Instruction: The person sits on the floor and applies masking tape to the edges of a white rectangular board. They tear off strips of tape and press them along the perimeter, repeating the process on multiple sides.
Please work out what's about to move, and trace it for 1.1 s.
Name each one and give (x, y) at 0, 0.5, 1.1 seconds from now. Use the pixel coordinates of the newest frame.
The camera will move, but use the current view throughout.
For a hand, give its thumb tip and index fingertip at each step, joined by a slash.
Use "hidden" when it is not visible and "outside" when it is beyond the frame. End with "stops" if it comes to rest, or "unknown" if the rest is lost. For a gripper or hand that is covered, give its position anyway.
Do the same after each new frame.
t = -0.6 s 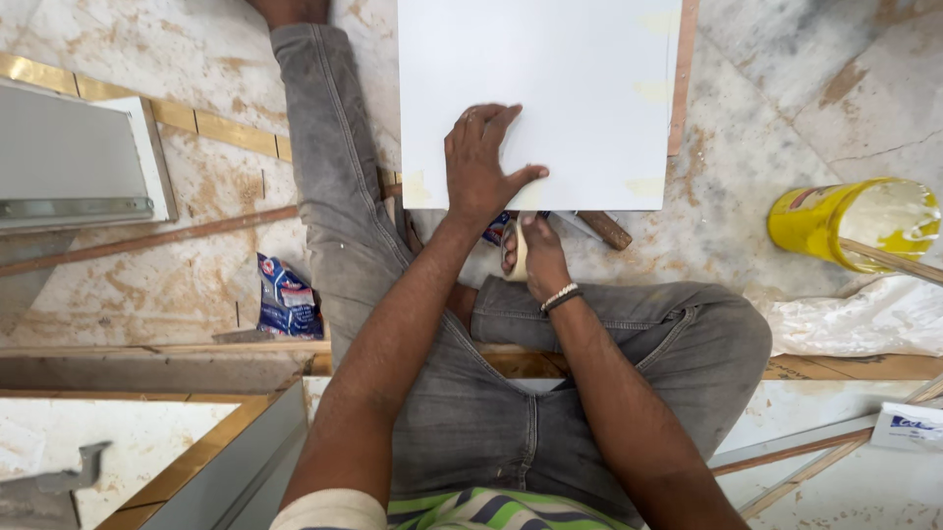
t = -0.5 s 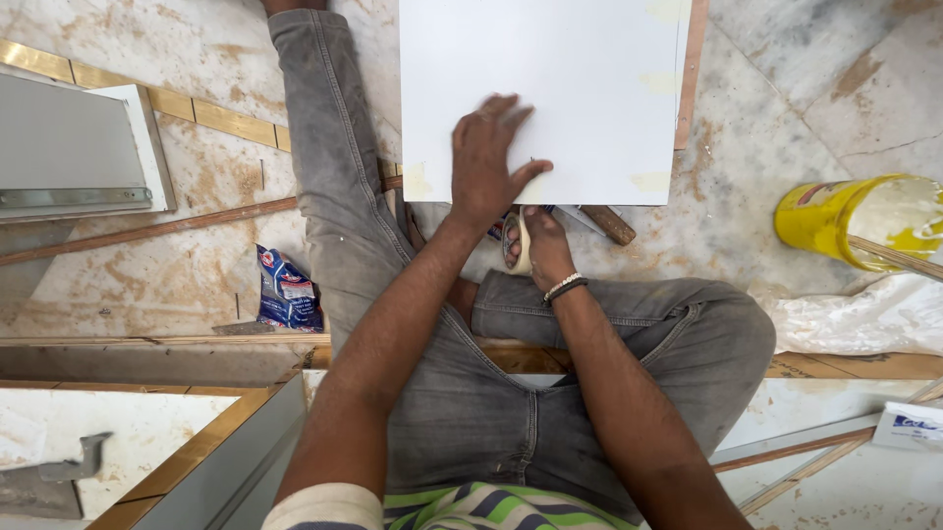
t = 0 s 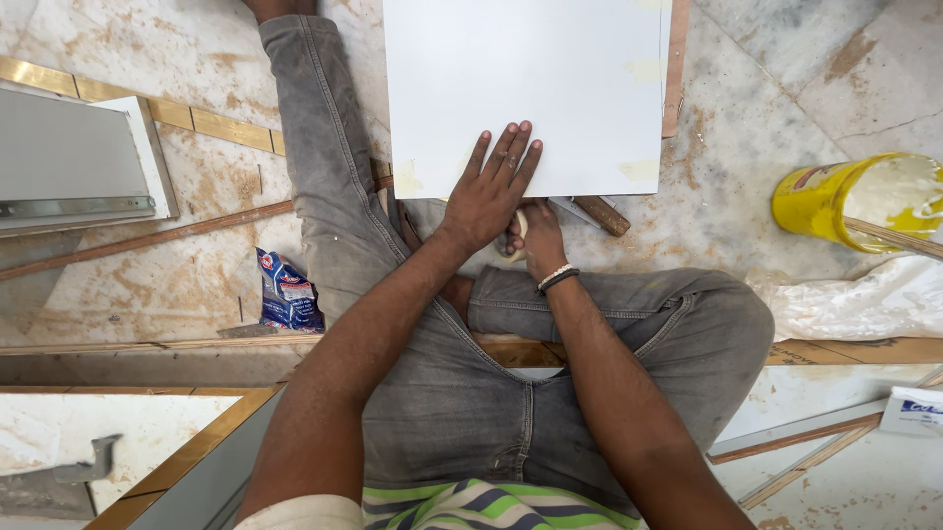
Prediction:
left hand: (529, 199)/(534, 141) (518, 178)/(529, 135) (538, 253)/(531, 247)
right hand: (524, 202)/(513, 206) (529, 210)/(515, 209) (519, 264)/(526, 205)

